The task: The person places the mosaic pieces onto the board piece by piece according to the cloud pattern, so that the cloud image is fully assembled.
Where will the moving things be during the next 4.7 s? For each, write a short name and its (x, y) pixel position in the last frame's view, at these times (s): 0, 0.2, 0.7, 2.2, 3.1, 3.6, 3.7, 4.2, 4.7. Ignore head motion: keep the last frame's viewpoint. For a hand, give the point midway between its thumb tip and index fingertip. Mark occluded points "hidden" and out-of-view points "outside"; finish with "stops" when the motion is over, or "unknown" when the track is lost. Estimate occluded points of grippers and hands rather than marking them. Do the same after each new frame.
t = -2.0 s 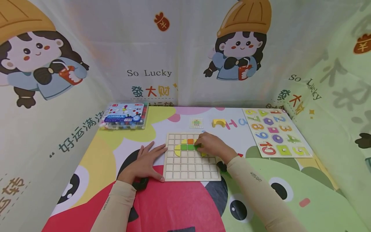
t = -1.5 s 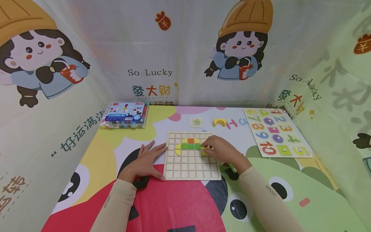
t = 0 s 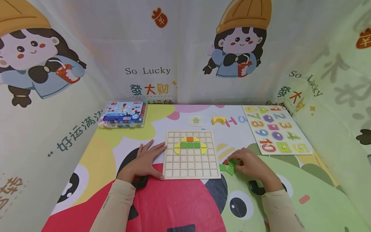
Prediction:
green square tile: (232, 162) (233, 163) (232, 162) (200, 153) (184, 151) stops
right hand: (233, 165) (233, 164) (233, 165) (199, 156) (183, 154) (182, 155) (182, 155) (184, 155) (207, 159)

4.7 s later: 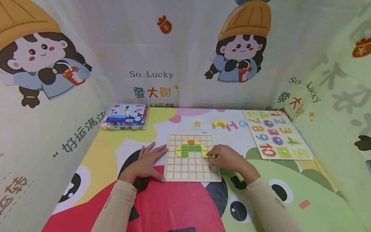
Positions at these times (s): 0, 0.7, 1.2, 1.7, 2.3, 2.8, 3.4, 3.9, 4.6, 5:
green square tile: hidden (224, 171) (223, 170) (224, 168) (222, 163) (205, 156) (193, 154) stops
right hand: (209, 162) (224, 174) (223, 172) (225, 171) (222, 166) (204, 159) (192, 157) (190, 157) (191, 159) (204, 160)

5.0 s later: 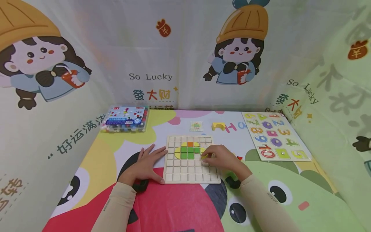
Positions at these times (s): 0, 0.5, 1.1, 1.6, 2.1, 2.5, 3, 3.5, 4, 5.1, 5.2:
green square tile: (231, 176) (231, 176) (231, 173) (222, 167) (206, 157) (199, 156) stops
right hand: (203, 161) (227, 173) (230, 176) (223, 169) (206, 159) (197, 158) (196, 159) (196, 159) (197, 159) (228, 162) (228, 162)

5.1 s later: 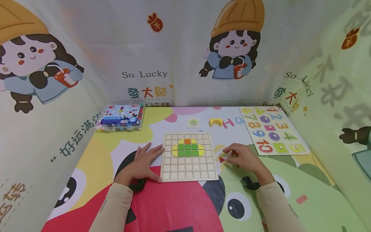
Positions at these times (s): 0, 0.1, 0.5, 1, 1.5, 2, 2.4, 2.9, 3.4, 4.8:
red triangle tile: (221, 160) (221, 160) (222, 160) (222, 161) (222, 160) (211, 157) (188, 158) (181, 161) stops
right hand: (225, 158) (224, 159) (221, 162) (222, 163) (223, 164) (212, 159) (188, 162) (180, 164) (180, 166) (206, 166)

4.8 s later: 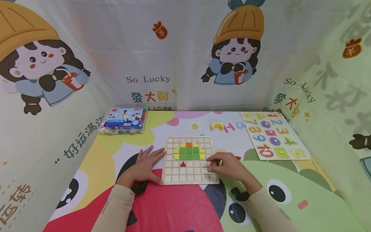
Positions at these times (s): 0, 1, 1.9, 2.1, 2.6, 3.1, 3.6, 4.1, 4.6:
red triangle tile: hidden (239, 167) (236, 167) (236, 167) (225, 160) (200, 160) (190, 163) stops
right hand: (207, 168) (239, 170) (237, 169) (237, 169) (226, 163) (200, 163) (189, 167) stops

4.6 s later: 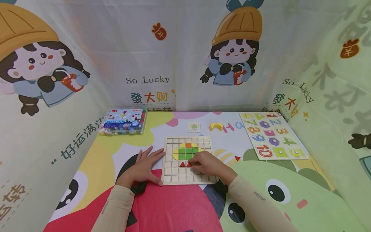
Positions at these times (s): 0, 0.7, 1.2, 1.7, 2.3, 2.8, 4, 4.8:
red triangle tile: (238, 158) (238, 158) (237, 158) (238, 159) (236, 159) (229, 156) (195, 163) (196, 164)
right hand: (188, 168) (214, 159) (238, 160) (237, 161) (236, 161) (229, 160) (193, 166) (194, 168)

